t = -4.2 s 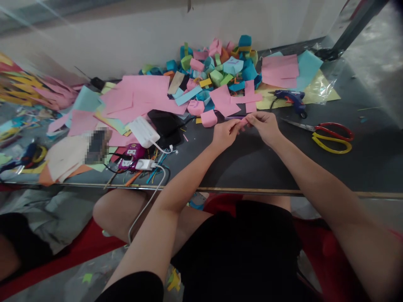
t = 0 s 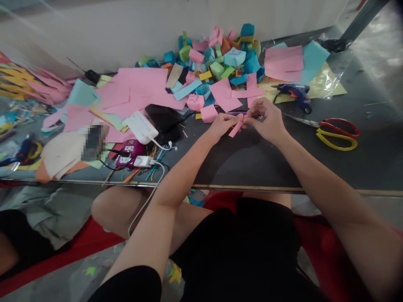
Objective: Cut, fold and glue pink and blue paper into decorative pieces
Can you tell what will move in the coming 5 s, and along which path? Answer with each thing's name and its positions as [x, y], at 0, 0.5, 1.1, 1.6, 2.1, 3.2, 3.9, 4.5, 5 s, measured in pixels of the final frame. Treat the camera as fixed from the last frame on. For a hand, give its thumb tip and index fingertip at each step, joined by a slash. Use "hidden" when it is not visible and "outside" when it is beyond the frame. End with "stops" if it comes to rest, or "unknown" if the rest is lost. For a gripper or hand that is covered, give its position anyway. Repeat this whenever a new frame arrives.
small folded pink paper strip: [238, 125] [243, 117] [244, 118] [244, 118] [239, 111] [242, 110] [248, 104] [244, 107] [251, 111]
right hand: [241, 119]/[244, 112] [243, 114]/[242, 116] [242, 117]/[241, 117] [242, 119]/[241, 121] [242, 109]/[244, 114] [241, 110]/[247, 120] [241, 109]/[245, 119] [240, 114]/[244, 121] [242, 117]/[245, 121]

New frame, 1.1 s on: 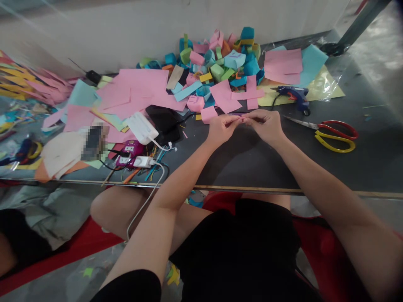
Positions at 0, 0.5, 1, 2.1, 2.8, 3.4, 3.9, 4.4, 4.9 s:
small folded pink paper strip: [243, 119] [243, 120] [238, 112] [241, 111] [248, 106] [244, 109] [251, 113] [250, 116] [249, 116]

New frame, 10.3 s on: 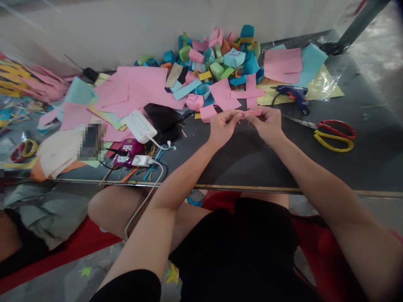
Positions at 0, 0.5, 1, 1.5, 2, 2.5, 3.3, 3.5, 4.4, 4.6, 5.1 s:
small folded pink paper strip: [249, 113] [249, 113] [250, 115] [251, 122] [249, 115] [249, 115] [245, 120] [243, 122] [240, 121] [242, 123] [247, 116]
left hand: [242, 113]/[244, 116] [243, 113]/[243, 115] [244, 114]/[245, 113] [247, 122]/[246, 120] [246, 115]/[243, 117] [244, 116]/[242, 117] [242, 114]/[243, 114] [241, 115]/[243, 115] [243, 117]/[244, 114] [241, 120]/[242, 115] [239, 112]/[244, 114]
right hand: [241, 114]/[243, 117] [242, 114]/[244, 119] [243, 117]/[246, 121] [247, 125]/[249, 126] [242, 116]/[245, 116] [245, 117]/[245, 117] [244, 116]/[242, 118] [241, 118]/[244, 118] [239, 123]/[243, 114] [237, 126]/[241, 125] [240, 120]/[243, 120]

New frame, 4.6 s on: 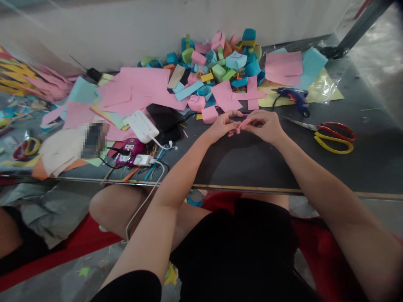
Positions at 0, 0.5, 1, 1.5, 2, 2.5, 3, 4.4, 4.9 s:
small folded pink paper strip: [243, 124] [248, 117] [248, 117] [248, 118] [248, 119] [252, 121] [256, 126] [255, 128] [254, 130]
left hand: [243, 121]/[243, 116] [241, 114]/[245, 115] [243, 116]/[243, 116] [243, 118]/[245, 117] [242, 118]/[243, 118] [246, 124]/[247, 125] [249, 128]/[250, 128] [250, 132]/[253, 130] [251, 131]/[249, 125]
right hand: [239, 127]/[242, 126] [242, 121]/[244, 121] [242, 119]/[244, 119] [244, 118]/[244, 118] [244, 119]/[246, 120] [246, 125]/[249, 128] [251, 128]/[253, 132] [252, 132]/[253, 133] [253, 134]/[250, 134]

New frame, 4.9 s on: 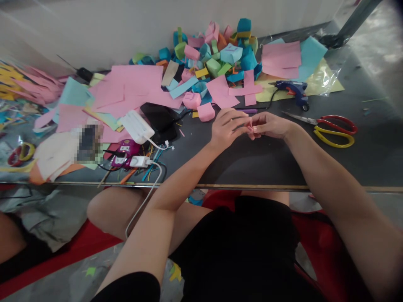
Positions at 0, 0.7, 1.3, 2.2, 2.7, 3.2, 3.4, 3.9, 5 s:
small folded pink paper strip: [251, 127] [246, 111] [242, 115] [242, 112] [243, 111] [243, 114] [242, 113] [243, 114] [240, 114]
left hand: [248, 128]/[246, 122] [245, 120]/[244, 106] [244, 119]/[248, 107] [241, 113]/[242, 108] [243, 113]/[244, 113] [242, 114]/[242, 112] [242, 113]/[242, 112] [242, 114]/[241, 112] [241, 114]/[238, 113]
right hand: [250, 131]/[248, 131] [241, 109]/[245, 117] [242, 110]/[243, 116] [242, 109]/[243, 113] [243, 110]/[242, 114] [243, 112]/[240, 116] [242, 112]/[241, 114] [240, 111]/[242, 116] [238, 113]/[240, 118]

